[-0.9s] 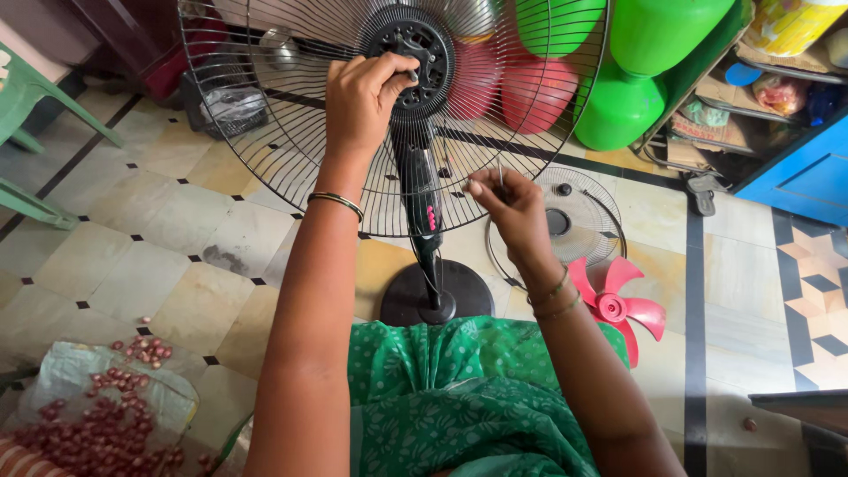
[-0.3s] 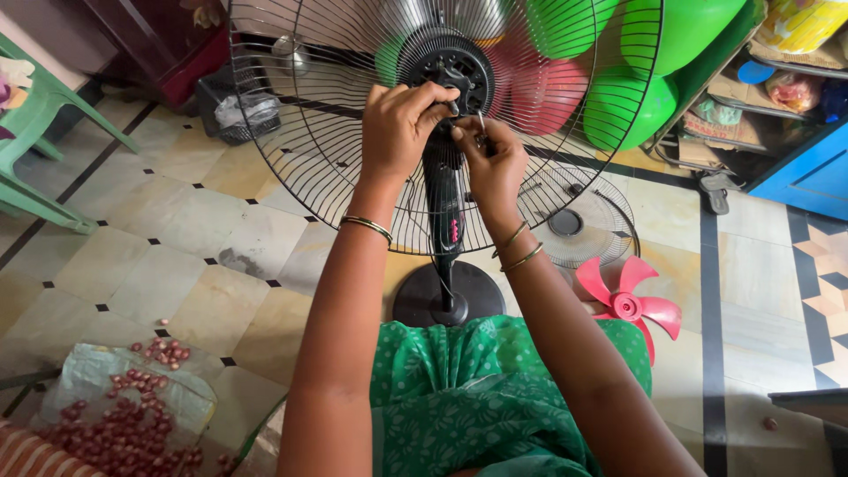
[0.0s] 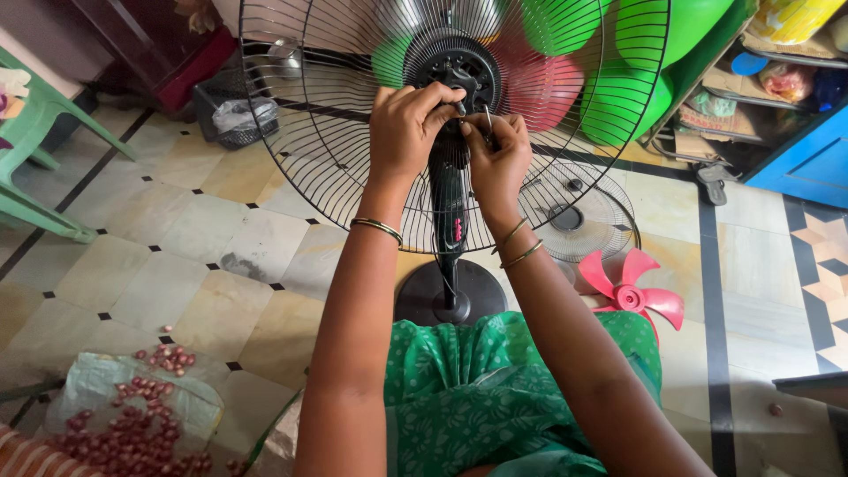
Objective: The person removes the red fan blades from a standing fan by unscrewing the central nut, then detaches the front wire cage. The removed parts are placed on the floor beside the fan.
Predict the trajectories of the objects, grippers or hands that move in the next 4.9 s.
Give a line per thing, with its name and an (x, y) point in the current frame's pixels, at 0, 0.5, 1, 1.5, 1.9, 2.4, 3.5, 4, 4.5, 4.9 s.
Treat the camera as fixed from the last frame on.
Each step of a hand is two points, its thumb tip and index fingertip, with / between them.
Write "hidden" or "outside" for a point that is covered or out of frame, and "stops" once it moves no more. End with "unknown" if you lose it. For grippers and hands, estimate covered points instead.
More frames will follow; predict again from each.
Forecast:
black wire rear fan cage: (453, 93) (450, 93) (452, 87) (456, 85) (446, 79) (433, 77) (456, 72) (458, 72) (441, 72) (439, 72)
small thin metal tool: (489, 125) (486, 122) (503, 114) (488, 113) (506, 109) hidden hidden hidden hidden hidden
left hand: (462, 104)/(458, 97) (463, 103)/(459, 96) (471, 107)/(466, 97) (476, 107)/(469, 98) (465, 89)/(456, 80) (457, 78)/(445, 71) (475, 76)/(465, 70) (480, 76)/(469, 71) (473, 74)/(461, 69) (471, 76)/(458, 70)
right hand: (465, 126)/(471, 119) (462, 125)/(475, 120) (469, 123)/(484, 122) (481, 115)/(500, 105) (477, 117)/(495, 114) (490, 126)/(494, 121) (484, 119)/(482, 108) (483, 116)/(498, 119) (489, 96)/(481, 124) (491, 92)/(491, 101)

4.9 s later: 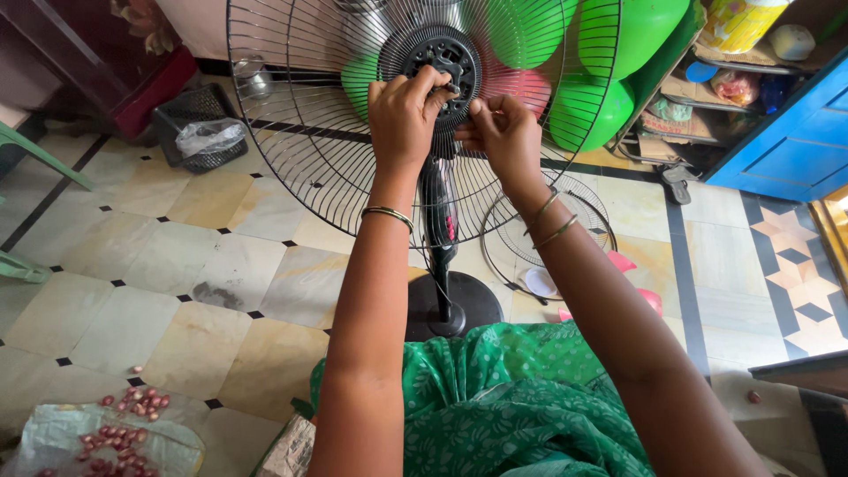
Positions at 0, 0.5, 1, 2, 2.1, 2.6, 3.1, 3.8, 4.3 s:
black wire rear fan cage: (424, 85) (447, 90) (459, 91) (456, 92) (454, 92) (467, 95) stops
left hand: (456, 87)/(443, 82) (469, 93)/(458, 89) (483, 95)/(470, 88) (484, 98)/(473, 89) (485, 96)/(472, 89) (492, 103)/(477, 94) (496, 105)/(483, 96) stops
right hand: (475, 102)/(474, 110) (480, 137)/(473, 122) (507, 147)/(486, 131) (500, 123)/(512, 137) (495, 125)/(512, 150) (514, 117)/(519, 147) (523, 143)/(517, 128) (511, 141)/(510, 133) (511, 124)/(501, 156)

